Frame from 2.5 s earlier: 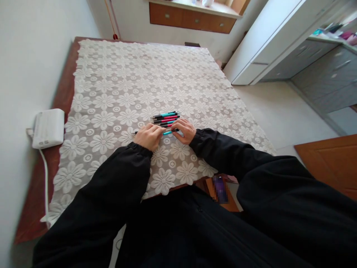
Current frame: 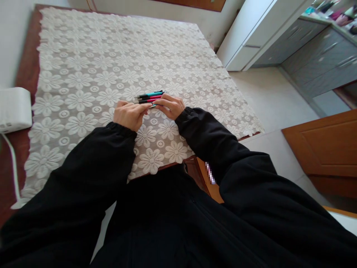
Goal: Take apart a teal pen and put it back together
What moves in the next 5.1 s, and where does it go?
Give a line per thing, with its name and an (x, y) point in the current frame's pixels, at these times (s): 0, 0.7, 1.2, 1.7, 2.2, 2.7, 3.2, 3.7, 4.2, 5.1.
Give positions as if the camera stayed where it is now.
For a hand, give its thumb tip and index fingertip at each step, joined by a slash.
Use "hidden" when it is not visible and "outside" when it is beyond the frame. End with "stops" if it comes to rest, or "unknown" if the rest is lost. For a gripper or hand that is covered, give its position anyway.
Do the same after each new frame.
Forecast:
teal pen barrel with refill: (155, 106) (158, 108) (159, 110) (156, 110) (155, 112) (155, 108) (154, 109) (155, 110) (156, 111) (161, 118)
bunch of teal, pink and black pens: (151, 98) (151, 98) (151, 98) (151, 98) (151, 98) (151, 98) (151, 98) (151, 98) (151, 98) (133, 89)
left hand: (145, 109)/(151, 106) (143, 111)/(153, 108) (148, 112)/(152, 109) (149, 112)/(149, 109) (149, 113)/(150, 110) (148, 112)/(146, 110) (147, 110)/(145, 110) (147, 113)/(146, 110) (148, 113)/(149, 111) (154, 119)/(155, 117)
right hand: (157, 107)/(152, 101) (159, 110)/(155, 107) (158, 113)/(154, 110) (157, 111)/(153, 109) (157, 113)/(152, 110) (161, 111)/(156, 108) (158, 109)/(155, 107) (157, 113)/(157, 109) (166, 99)/(161, 99) (141, 96)/(136, 93)

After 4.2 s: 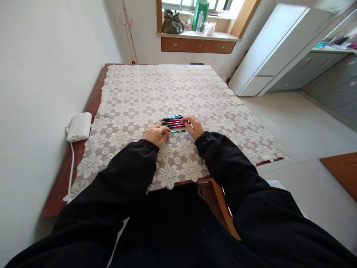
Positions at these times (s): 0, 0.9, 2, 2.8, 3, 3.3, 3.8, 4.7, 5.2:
teal pen barrel with refill: (176, 132) (180, 138) hidden (163, 127) (164, 127) (172, 117) (187, 119) (187, 117) (182, 123)
bunch of teal, pink and black pens: (173, 122) (159, 115) (122, 131) stops
left hand: (169, 134)/(170, 132) (173, 139)/(174, 137) unknown
right hand: (185, 123)/(181, 123) (165, 120)/(160, 117) (129, 117)/(130, 111) (168, 125)/(164, 126) (167, 128)/(164, 127) (172, 122)/(172, 120) (184, 121)/(185, 119) (184, 120)/(185, 119) (180, 127)/(179, 125)

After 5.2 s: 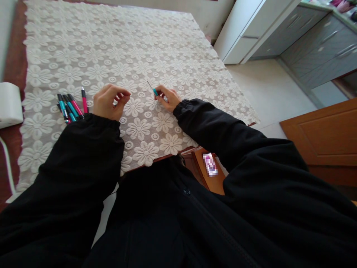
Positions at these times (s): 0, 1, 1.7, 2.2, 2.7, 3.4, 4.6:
teal pen barrel with refill: (156, 93) (153, 98) (152, 99) (151, 100) (152, 101) (151, 97) (151, 98)
left hand: (127, 97)/(129, 95) (134, 100)/(136, 100) (134, 100)/(136, 98) (136, 102)/(138, 102) (136, 102)/(138, 99) (132, 97)/(136, 97) (134, 100)/(135, 99)

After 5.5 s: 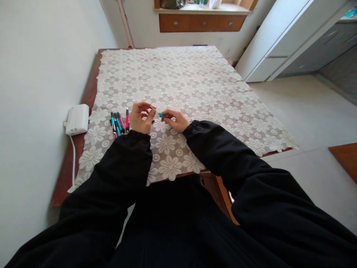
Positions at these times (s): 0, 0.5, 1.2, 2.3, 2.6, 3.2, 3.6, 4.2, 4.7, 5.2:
teal pen barrel with refill: (162, 116) (165, 121) (165, 121) (172, 112) (171, 113) (166, 116) stops
black pen grip section: (153, 121) hidden hidden (149, 112) (151, 113) (157, 115) stops
left hand: (156, 110)/(149, 106) (161, 112)/(156, 108) (161, 113)/(156, 111) (150, 115)/(154, 112) (151, 116)/(155, 113) (158, 118)/(160, 115) stops
right hand: (163, 120)/(160, 117) (165, 123)/(162, 123) (163, 124)/(163, 121) (171, 113)/(166, 113) (171, 114)/(166, 114) (166, 118)/(163, 117) (165, 120)/(163, 117) (166, 118)/(166, 119) stops

